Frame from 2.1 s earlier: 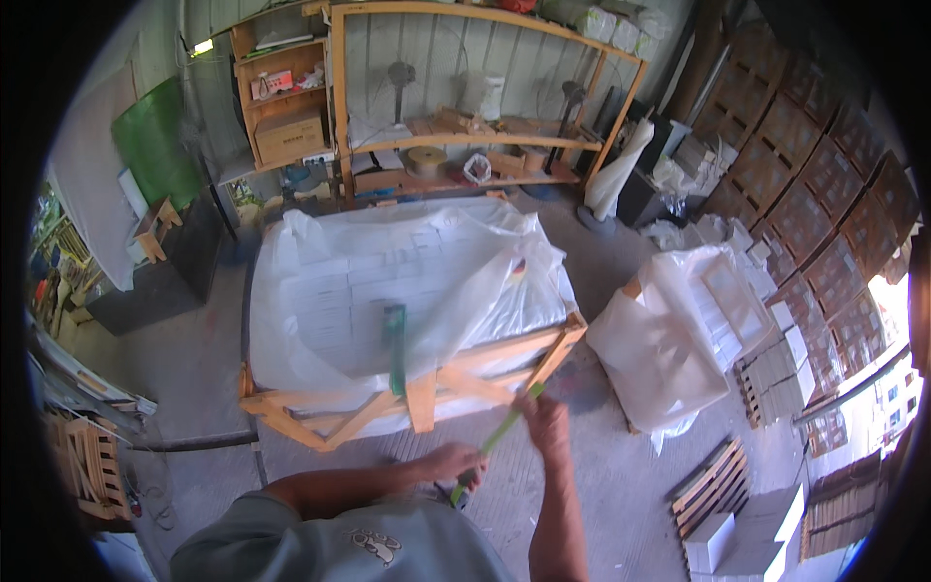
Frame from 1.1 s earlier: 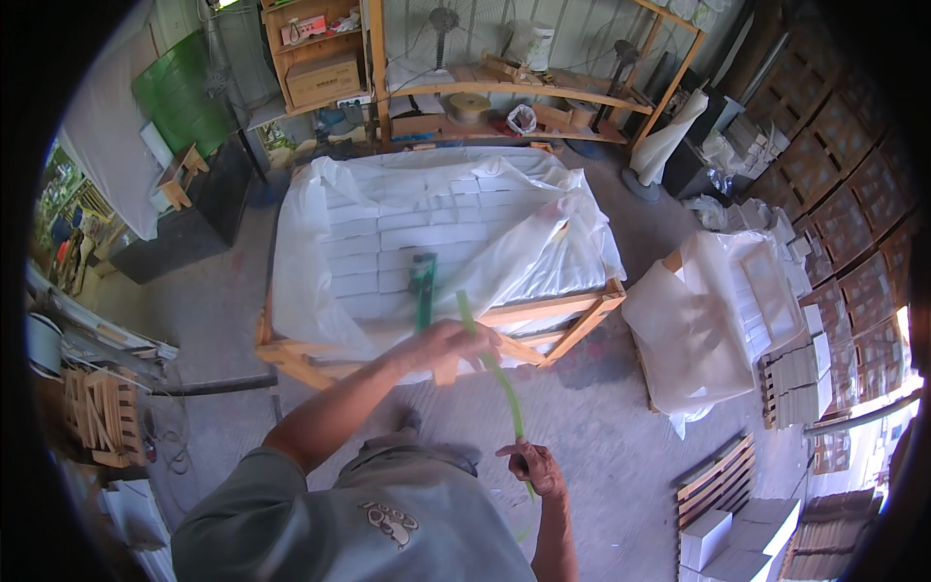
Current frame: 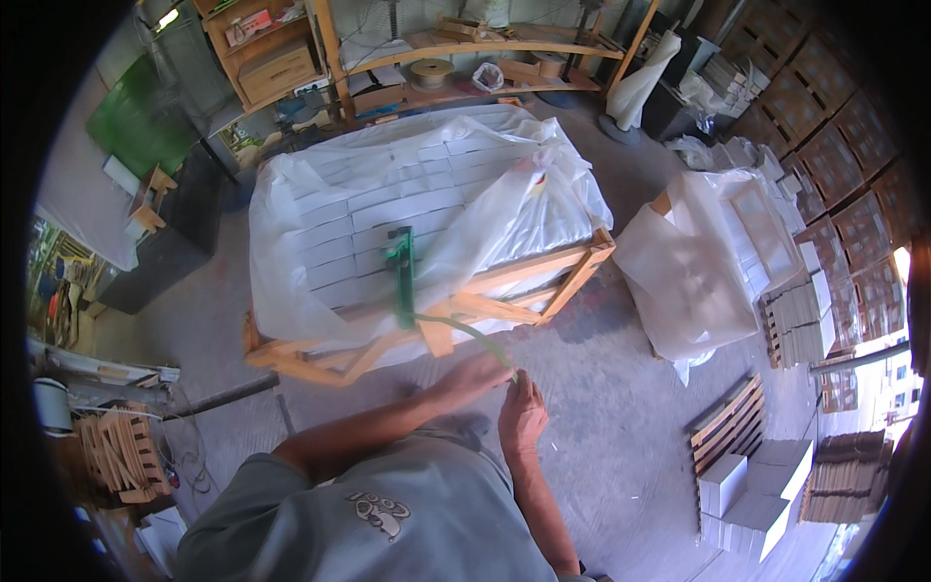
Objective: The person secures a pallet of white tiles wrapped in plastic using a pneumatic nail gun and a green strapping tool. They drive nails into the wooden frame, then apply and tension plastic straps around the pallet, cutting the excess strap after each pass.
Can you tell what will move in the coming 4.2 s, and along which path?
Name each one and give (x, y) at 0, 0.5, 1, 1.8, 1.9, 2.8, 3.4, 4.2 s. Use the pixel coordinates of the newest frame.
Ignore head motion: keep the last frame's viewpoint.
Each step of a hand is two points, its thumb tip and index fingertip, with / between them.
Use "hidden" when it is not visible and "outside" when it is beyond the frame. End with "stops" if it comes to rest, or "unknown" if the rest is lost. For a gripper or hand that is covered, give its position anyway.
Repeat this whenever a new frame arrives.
green plastic strap: (495, 349) (491, 372) (488, 367) (468, 348) (467, 341) (374, 265) (485, 233) (701, 289)
left hand: (505, 371)/(510, 365) (485, 351)/(482, 344) (474, 322)/(482, 328) (490, 376)/(496, 391) (488, 370)/(495, 385) (415, 290)/(434, 298) (520, 245)/(520, 300) (588, 68)/(601, 78)
right hand: (517, 385)/(518, 376) (500, 398)/(497, 397) (509, 401)/(498, 411) (496, 403)/(488, 406) (491, 406)/(487, 404) (494, 439)/(494, 456) (509, 414)/(515, 416) (649, 391)/(642, 416)

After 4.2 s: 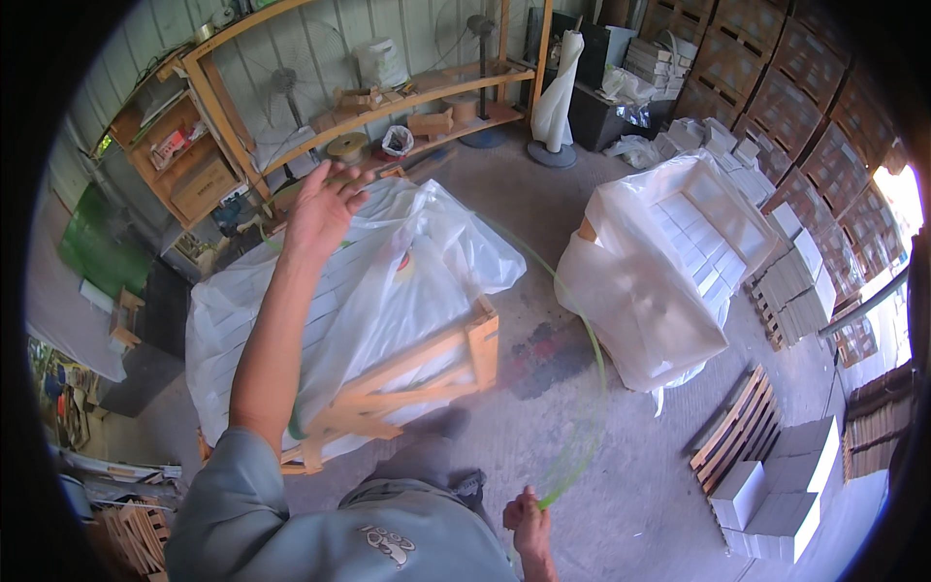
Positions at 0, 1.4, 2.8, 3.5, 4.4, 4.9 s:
green plastic strap: (596, 349) (636, 359) (488, 355) (402, 411) (164, 360) (235, 339)
left hand: (326, 163)/(342, 166) (469, 244)/(469, 241) (460, 354)/(469, 310) (275, 433)/(250, 431) (115, 394)/(115, 412) (168, 419)/(164, 417)
right hand: (530, 488)/(525, 515) (591, 373)/(579, 390) (506, 390)/(524, 406) (599, 430)/(593, 436) (455, 521)/(455, 546) (409, 413)/(419, 438)

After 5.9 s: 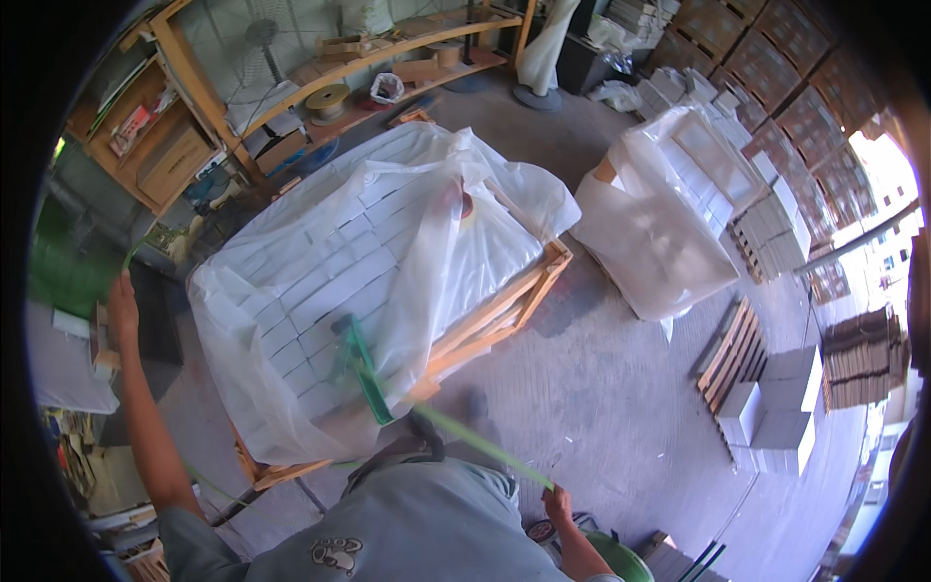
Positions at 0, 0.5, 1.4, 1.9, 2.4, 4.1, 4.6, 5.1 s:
green plastic strap: (473, 438) (220, 196) (384, 34) (405, 97) (445, 139) (356, 152) (307, 205) (347, 154)
left hand: (124, 271)/(126, 278) (164, 296)/(171, 316) (275, 187)/(273, 203) (306, 191)/(307, 203) (307, 208)/(303, 219) (260, 291)/(261, 310) (238, 376)/(246, 394) (224, 399)/(225, 413)
right hand: (544, 489)/(545, 490) (524, 444)/(528, 467) (559, 119)/(567, 138) (529, 157)/(531, 164) (549, 254)/(554, 260) (575, 344)/(574, 346) (554, 368)/(555, 372) (536, 429)/(535, 436)

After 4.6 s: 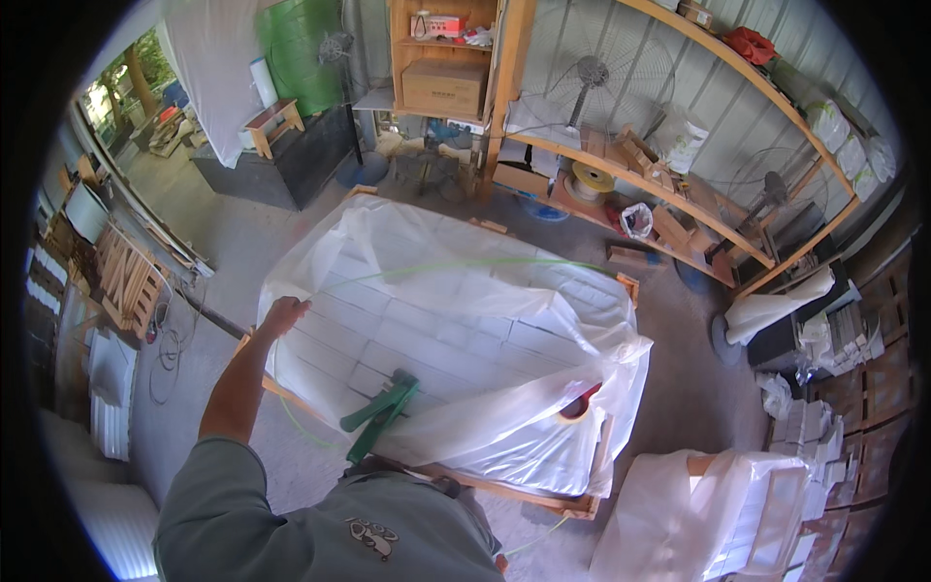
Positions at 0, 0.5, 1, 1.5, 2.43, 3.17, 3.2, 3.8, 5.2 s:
green plastic strap: (487, 260) (553, 266) (404, 294) (349, 288) (272, 219) (409, 176) (406, 178) (361, 237) (344, 515)
left hand: (307, 304)/(297, 319) (280, 303)/(270, 310) (233, 337)/(227, 346) (186, 321)/(183, 327) (212, 225)/(210, 227) (320, 167)/(315, 174) (324, 170)/(319, 177) (326, 238)/(327, 241) (257, 384)/(255, 386)
right hand: (495, 546)/(491, 548) (430, 563)/(423, 565) (426, 551)/(422, 552) (412, 551)/(407, 553) (370, 516)/(359, 519) (326, 499)/(316, 506) (324, 496)/(315, 503) (328, 512)/(331, 519) (353, 539)/(344, 542)

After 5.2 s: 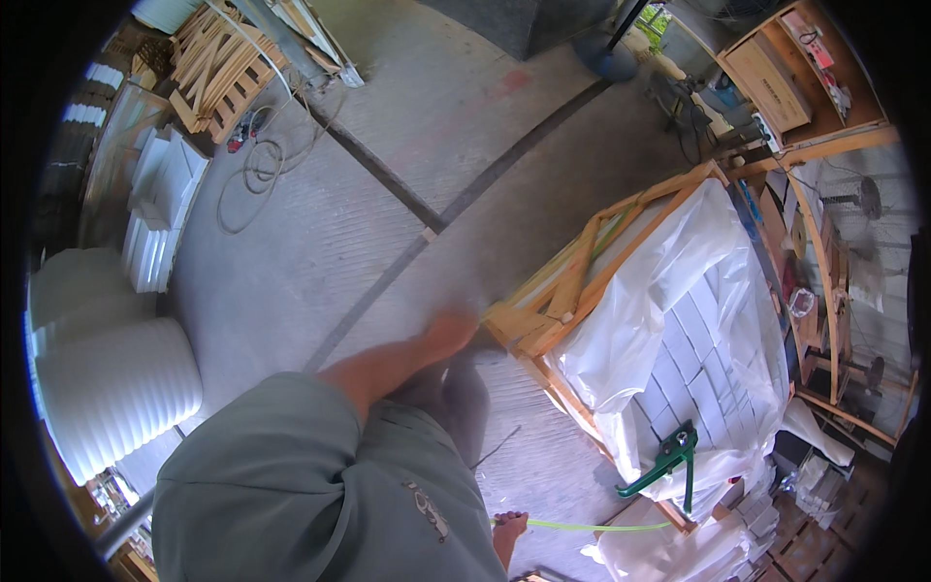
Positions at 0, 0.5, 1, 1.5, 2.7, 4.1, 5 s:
green plastic strap: (582, 527) (562, 538) (572, 554) (586, 550) (655, 501) (641, 496) (642, 464)
left hand: (474, 327)/(468, 325) (459, 381)/(457, 379) (480, 416)/(477, 410) (520, 408)/(509, 396) (554, 460)/(552, 459) (555, 497)/(558, 496) (580, 507)/(574, 504)
right hand: (527, 512)/(518, 514) (525, 526)/(516, 530) (495, 539)/(485, 541) (483, 562)/(474, 563) (594, 559)/(584, 563) (615, 545)/(607, 548) (597, 504)/(590, 505)

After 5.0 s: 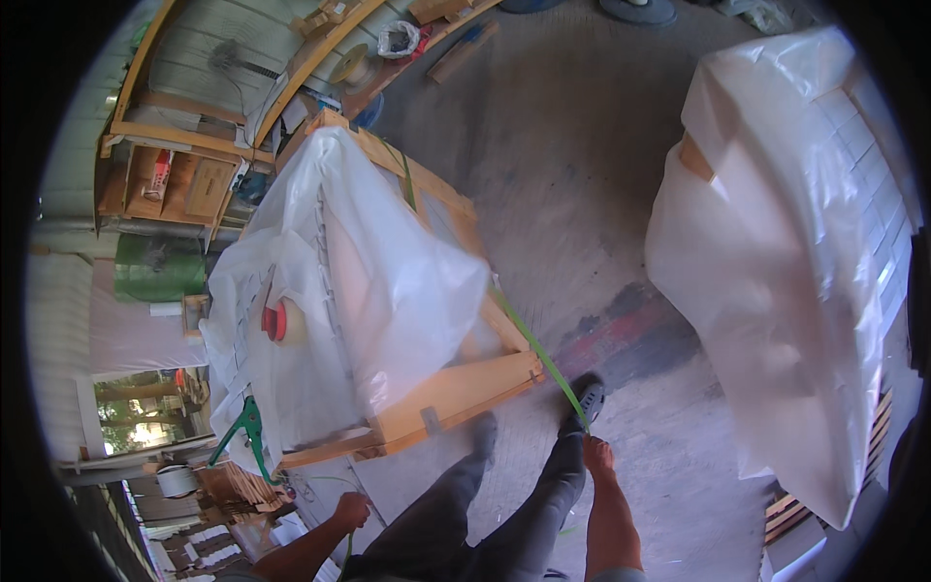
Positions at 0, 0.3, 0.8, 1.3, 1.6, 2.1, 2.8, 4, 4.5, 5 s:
green plastic strap: (535, 346) (533, 379) (490, 413) (337, 524) (344, 551) (407, 491) (347, 495) (315, 535) (312, 476) (316, 485)
left hand: (371, 510)/(376, 510) (371, 509)/(375, 503) (362, 485)/(366, 492) (351, 493)/(353, 496) (342, 503)/(340, 512) (333, 487)/(337, 492) (313, 488)/(320, 497) (308, 476)/(309, 483) (309, 472)/(311, 481) (313, 483)/(311, 493)
right hand: (583, 439)/(588, 447) (563, 454)/(569, 463) (494, 517)/(500, 519) (440, 526)/(448, 526) (422, 530)/(427, 530) (394, 529)/(399, 527) (318, 503)/(324, 504) (271, 484)/(274, 480) (296, 504)/(308, 504) (310, 481)/(309, 479)

